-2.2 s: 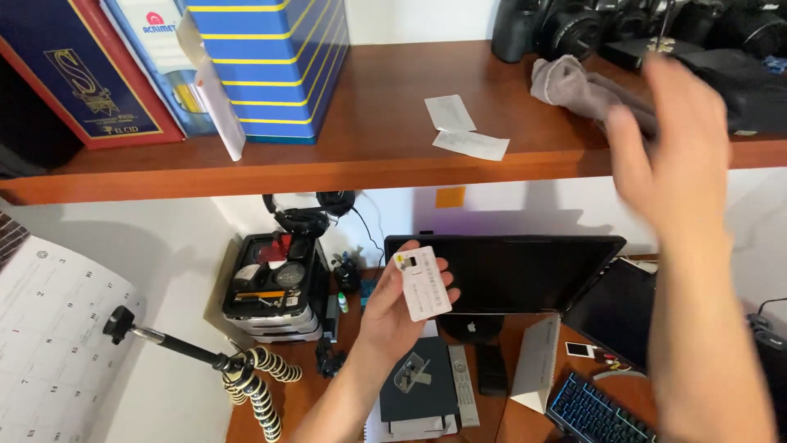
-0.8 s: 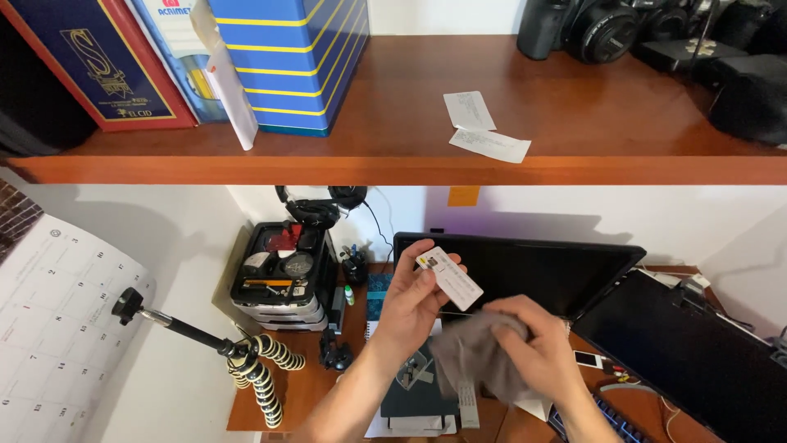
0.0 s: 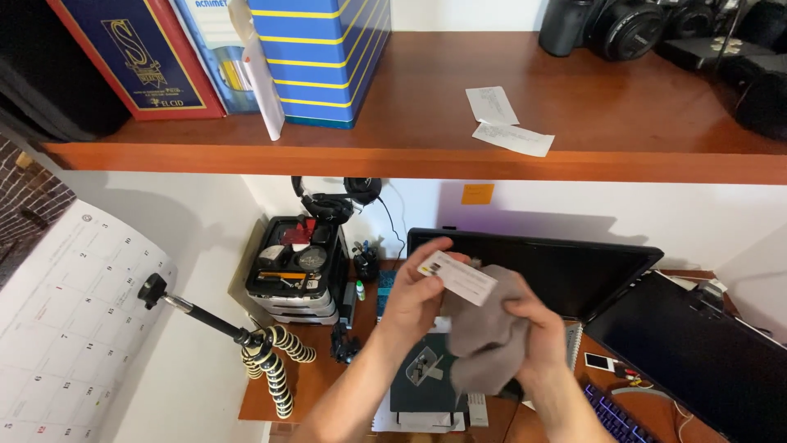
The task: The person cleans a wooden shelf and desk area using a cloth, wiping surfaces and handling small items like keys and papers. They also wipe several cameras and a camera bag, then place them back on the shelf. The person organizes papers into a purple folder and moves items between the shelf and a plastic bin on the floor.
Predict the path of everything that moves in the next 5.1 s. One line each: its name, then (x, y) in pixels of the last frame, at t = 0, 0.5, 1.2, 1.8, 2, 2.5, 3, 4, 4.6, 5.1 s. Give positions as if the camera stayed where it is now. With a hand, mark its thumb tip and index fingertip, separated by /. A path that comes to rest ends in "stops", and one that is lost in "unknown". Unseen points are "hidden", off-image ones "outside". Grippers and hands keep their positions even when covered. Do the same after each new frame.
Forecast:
white ID card: (457, 277) (422, 297) (403, 301) (408, 296) (410, 294) (413, 292) (415, 292) (434, 347) outside outside
gray cloth: (488, 332) (668, 86) (608, 127) (608, 127) (608, 127) (608, 127) (608, 127) (608, 127) (608, 127) hidden
long white paper receipt: (513, 139) (513, 139) (508, 62) (502, 120) (508, 117) (511, 107) (507, 89) (443, 359) outside outside
short white paper receipt: (492, 105) (492, 105) (492, 105) (492, 105) (492, 105) (507, 110) (508, 99) (443, 359) outside outside
left hand: (440, 282)/(447, 244) (400, 295)/(418, 259) (384, 297)/(400, 265) (389, 290)/(404, 260) (391, 288)/(407, 259) (395, 286)/(409, 257) (397, 286)/(412, 257) (428, 350)/(448, 325) outside/(485, 442) outside
right hand: (511, 305)/(498, 274) (641, 79)/(646, 85) (530, 88)/(518, 79) (521, 135)/(513, 90) (512, 172)/(507, 121) (534, 121)/(524, 122) (526, 97)/(523, 100) (449, 395)/(445, 381) outside outside

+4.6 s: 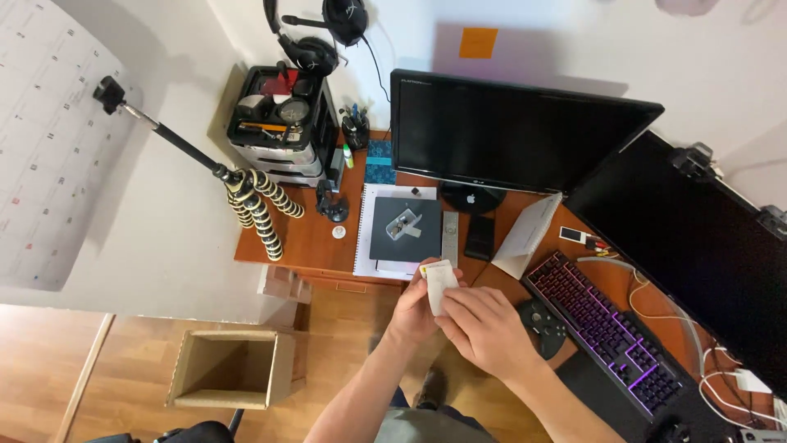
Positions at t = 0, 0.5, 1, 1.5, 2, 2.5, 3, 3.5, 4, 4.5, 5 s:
white ID card: (433, 281) (445, 278) (416, 264) (419, 222) (411, 238) (455, 251) (469, 275) (462, 275) (445, 264) (468, 272) (487, 269)
long white paper receipt: (441, 288) (445, 283) (416, 271) (420, 226) (413, 242) (455, 253) (467, 278) (461, 277) (444, 267) (467, 274) (486, 272)
short white paper receipt: (441, 288) (445, 284) (412, 268) (415, 220) (410, 236) (453, 246) (466, 271) (459, 270) (440, 260) (464, 267) (484, 264)
small clear plastic case: (402, 224) (402, 224) (402, 224) (402, 224) (402, 224) (402, 224) (404, 214) (366, 224) (322, 241) stops
dark gray notebook: (406, 230) (406, 230) (406, 230) (406, 230) (406, 230) (406, 230) (406, 230) (406, 230) (403, 224) (426, 227) (467, 227)
left hand: (425, 281)/(441, 264) (436, 288)/(434, 284) (411, 269)/(412, 264) (402, 240)/(401, 240) (404, 250)/(404, 250) (401, 247)/(387, 233) (401, 224)/(398, 207) (370, 239)/(362, 232) (368, 237)/(353, 241) (398, 239)/(396, 241) (445, 237)/(434, 245)
right hand: (437, 317)/(440, 303) (443, 305)/(443, 296) (423, 277)/(427, 270) (428, 227)/(433, 223) (420, 249)/(423, 243) (456, 261)/(461, 257) (475, 286)/(475, 283) (469, 285)/(470, 280) (449, 275)/(453, 270) (473, 284)/(477, 279) (492, 281)/(494, 276)

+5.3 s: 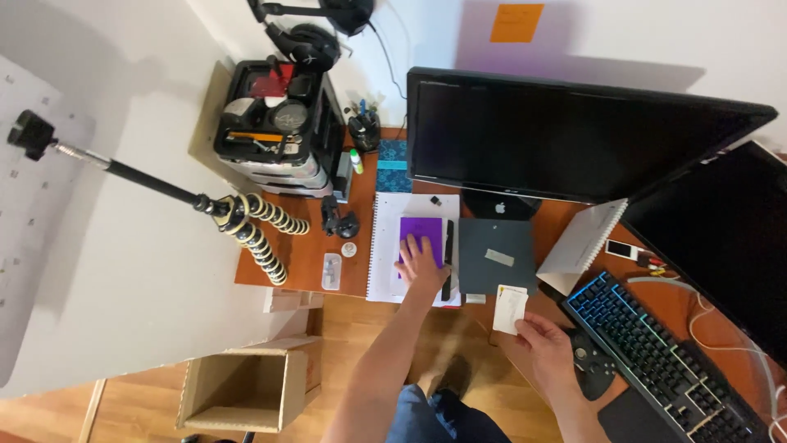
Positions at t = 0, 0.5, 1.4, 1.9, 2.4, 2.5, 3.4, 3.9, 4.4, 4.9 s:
white ID card: (510, 308) (500, 310) (495, 316) (434, 279) hidden hidden hidden hidden hidden hidden
long white paper receipt: (509, 311) (498, 314) (494, 320) (434, 281) (414, 269) (413, 268) (417, 256) hidden hidden hidden
short white paper receipt: (509, 311) (498, 314) (494, 320) (434, 281) (414, 269) (413, 268) (417, 256) hidden hidden hidden
purple box with flip lid: (421, 245) (418, 258) (423, 260) (407, 261) (403, 260) (403, 260) (407, 258) (422, 260) (422, 260) (420, 315)
left hand: (449, 267)/(425, 237) (447, 250)/(443, 229) (432, 222)/(433, 222) (383, 233)/(388, 232) (378, 239)/(379, 248) (382, 241)/(382, 249) (394, 238)/(393, 244) (419, 274)/(418, 261) (417, 284)/(418, 266) (471, 256)/(478, 230)
right hand: (517, 322)/(518, 314) (507, 325)/(508, 319) (503, 330)/(502, 324) (449, 291)/(450, 285) (420, 276)/(424, 272) (417, 277)/(421, 275) (410, 274)/(411, 261) (445, 269)/(454, 266) (427, 278)/(439, 270) (509, 267)/(507, 243)

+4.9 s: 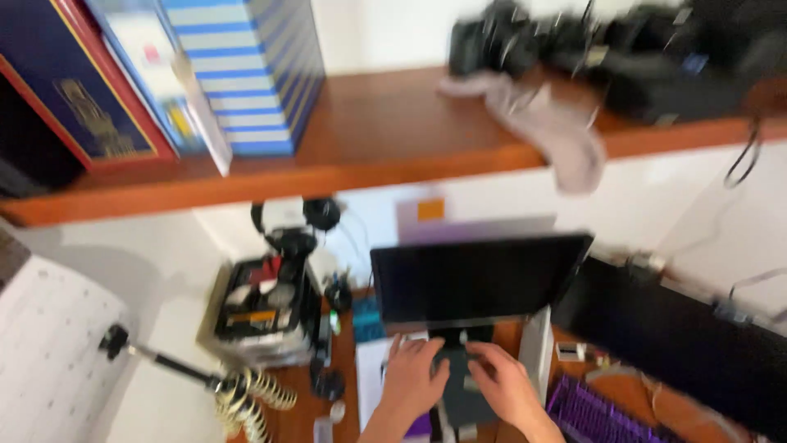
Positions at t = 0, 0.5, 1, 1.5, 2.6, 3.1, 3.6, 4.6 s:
gray cloth: (547, 126) (509, 105) (476, 105) (404, 97) (427, 144) (329, 159) (143, 168) (389, 145)
left hand: (444, 360)/(443, 340) (397, 176)/(397, 157) (272, 44)/outside (241, 44)/(246, 13) (289, 175)/(291, 153) (174, 141)/(193, 138) outside (261, 85)/(224, 38)
right hand: (473, 361)/(467, 345) (504, 126)/(503, 102) (442, 97)/(439, 93) (336, 71)/(342, 57) (425, 170)/(399, 147) (271, 194)/(222, 180) (108, 204)/(54, 188) (383, 85)/(384, 61)

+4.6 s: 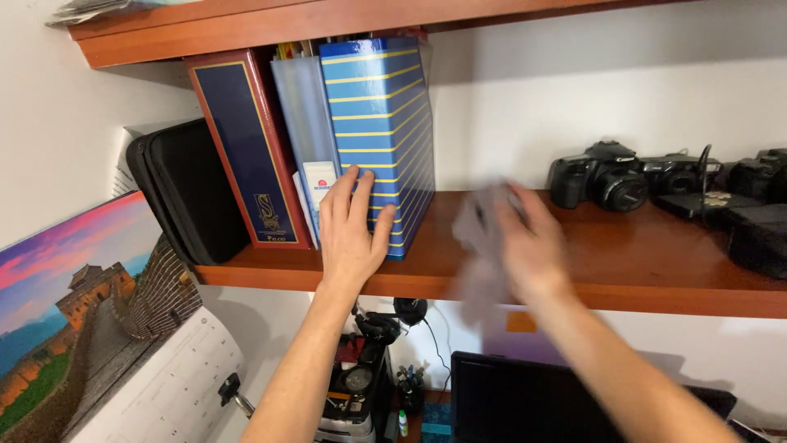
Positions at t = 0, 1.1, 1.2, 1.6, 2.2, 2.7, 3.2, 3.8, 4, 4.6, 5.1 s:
gray cloth: (484, 252) (416, 275) (447, 270) (542, 293) (609, 275) (558, 221) (566, 184) (557, 185) (587, 174) (597, 244) (533, 217)
black Canon DSLR camera: (599, 178) (599, 178) (599, 178) (599, 178) (578, 171) (516, 211) (504, 190) (496, 204) (494, 222) (458, 190) (454, 191)
left hand: (389, 203)/(371, 171) (362, 203)/(362, 173) (364, 208)/(363, 176) (543, 195)/(523, 170) (557, 189)/(545, 150) (511, 220)/(500, 172) (499, 215)/(464, 175) (475, 221)/(445, 183) (469, 226)/(448, 191) (429, 210)/(415, 163) (433, 218)/(403, 169)
right hand: (485, 210)/(488, 190) (400, 230)/(404, 234) (422, 253)/(428, 257) (543, 263)/(546, 257) (618, 250)/(618, 237) (507, 141)/(495, 149) (593, 200)/(595, 169) (563, 199)/(574, 182) (617, 156)/(626, 146) (587, 254)/(573, 241) (482, 214)/(485, 205)

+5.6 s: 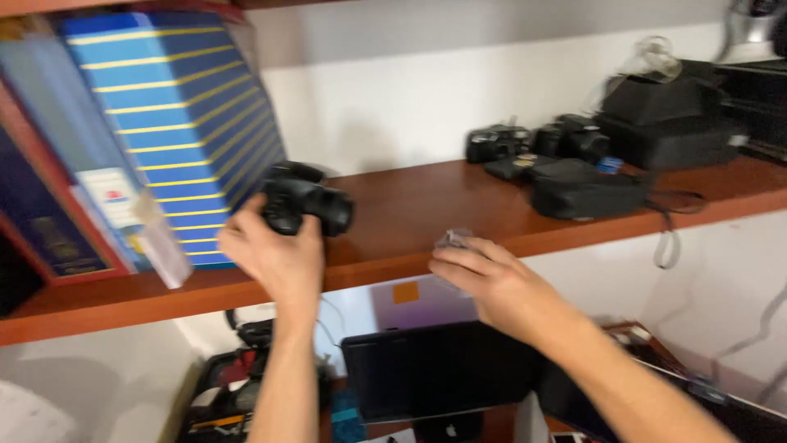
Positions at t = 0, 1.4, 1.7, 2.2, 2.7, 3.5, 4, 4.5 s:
gray cloth: (457, 252) (589, 197) (536, 269) (497, 176) (511, 250) (538, 203) (484, 201) (436, 174)
black Canon DSLR camera: (301, 201) (298, 219) stops
black camera pouch with strap: (588, 191) (552, 184) (493, 203) (452, 209) (473, 211) (350, 152) (352, 185) (349, 159)
left hand: (300, 220)/(263, 203) (554, 219)/(557, 191) (482, 211)/(478, 189) (435, 190)/(453, 199) (454, 179)/(460, 183) (329, 121)/(315, 123) (334, 157)/(329, 160) (380, 167)/(384, 171)
right hand: (473, 278)/(434, 270) (592, 180)/(623, 135) (508, 268)/(528, 209) (506, 267)/(494, 232) (509, 191)/(464, 181) (528, 213)/(553, 180) (469, 203)/(458, 197) (419, 167)/(416, 167)

